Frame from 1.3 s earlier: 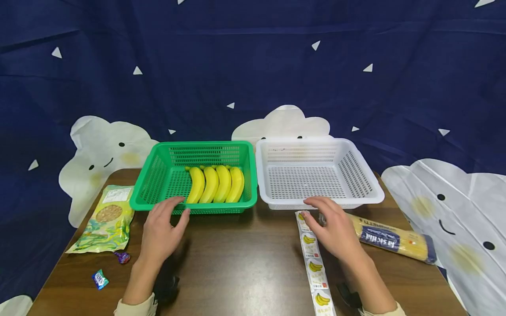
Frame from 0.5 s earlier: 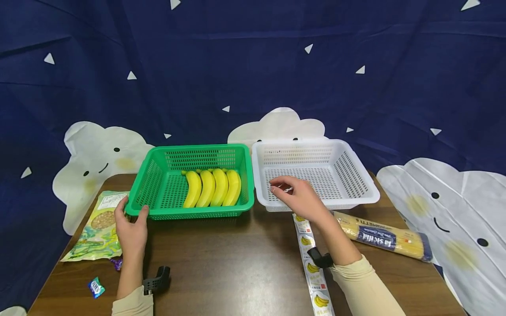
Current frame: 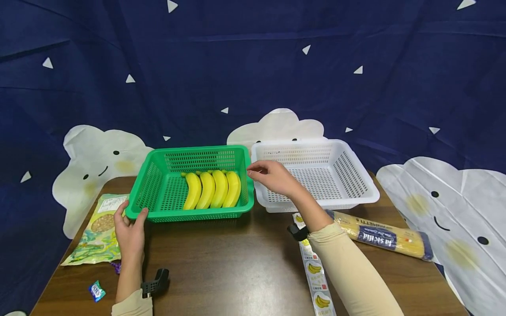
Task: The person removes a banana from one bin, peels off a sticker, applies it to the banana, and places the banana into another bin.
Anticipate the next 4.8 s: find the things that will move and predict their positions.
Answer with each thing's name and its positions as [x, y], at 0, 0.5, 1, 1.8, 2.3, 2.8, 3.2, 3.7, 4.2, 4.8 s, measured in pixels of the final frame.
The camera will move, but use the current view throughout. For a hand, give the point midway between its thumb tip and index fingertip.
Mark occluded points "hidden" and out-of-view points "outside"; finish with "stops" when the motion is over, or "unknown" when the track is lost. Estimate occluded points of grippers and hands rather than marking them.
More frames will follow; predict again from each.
yellow banana: [233, 189] [233, 189] [233, 189] [233, 189] [231, 191] [230, 191] [229, 187] [228, 178] [231, 172] [231, 180]
right hand: [258, 171] [243, 166] [234, 163] [235, 168] [233, 176] [236, 176] [237, 171] [237, 159] [239, 151] [239, 158]

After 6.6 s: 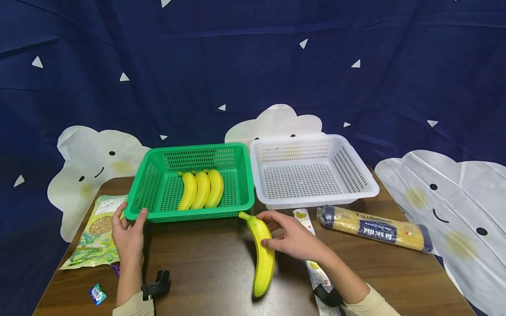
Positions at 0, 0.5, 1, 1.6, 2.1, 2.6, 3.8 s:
left hand: [149, 203] [149, 203] [149, 203] [146, 203] [188, 201] [256, 229] [276, 248]
right hand: [268, 227] [271, 230] [272, 232] [274, 234] [275, 234] [280, 235] [308, 219]

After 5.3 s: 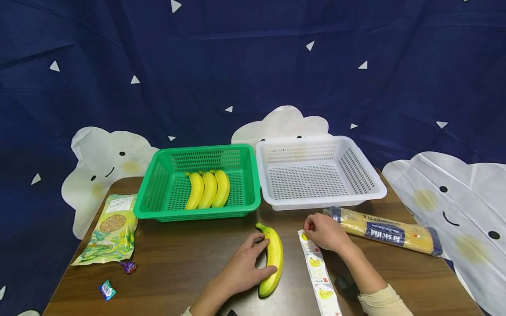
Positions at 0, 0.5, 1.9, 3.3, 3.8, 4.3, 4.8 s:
white sticker with banana picture: [306, 241] [303, 238] [276, 253] stops
right hand: [313, 229] [314, 224] [290, 238] [292, 251] [292, 251] [292, 247] [291, 246]

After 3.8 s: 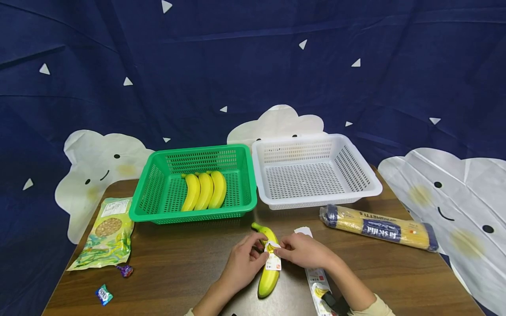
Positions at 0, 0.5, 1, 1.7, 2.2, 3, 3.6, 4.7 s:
left hand: [278, 243] [280, 243] [279, 244] [279, 245] [280, 248] [279, 254] [282, 259] [277, 201]
right hand: [290, 250] [289, 246] [288, 245] [285, 244] [287, 247] [286, 251] [286, 248] [284, 240]

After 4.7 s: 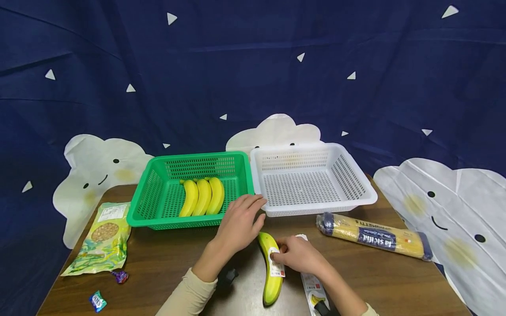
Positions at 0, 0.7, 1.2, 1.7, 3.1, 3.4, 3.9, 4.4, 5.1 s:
yellow banana: [274, 266] [283, 265] [290, 262] [301, 253] [287, 177] [282, 176] [279, 176] [277, 183] [273, 186]
white sticker with banana picture: [277, 262] [284, 261] [291, 260] [303, 250] [288, 174] [283, 172] [280, 172] [277, 178] [273, 185]
right hand: [281, 247] [288, 246] [292, 238] [304, 229] [295, 163] [290, 162] [286, 164] [284, 172] [281, 178]

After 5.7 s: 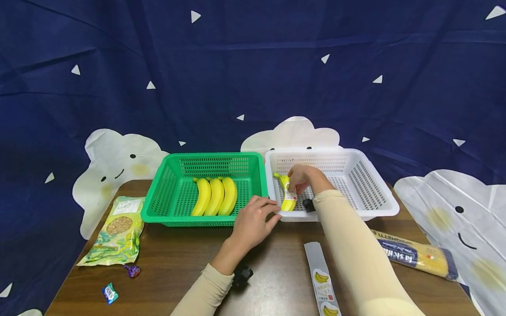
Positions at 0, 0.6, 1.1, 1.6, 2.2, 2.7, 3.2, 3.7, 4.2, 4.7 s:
left hand: [289, 210] [289, 210] [290, 210] [290, 210] [287, 208] [282, 201] [268, 196] [258, 190] [248, 175] [246, 184]
right hand: [296, 184] [293, 169] [298, 158] [309, 174] [298, 203] [292, 211] [277, 208] stops

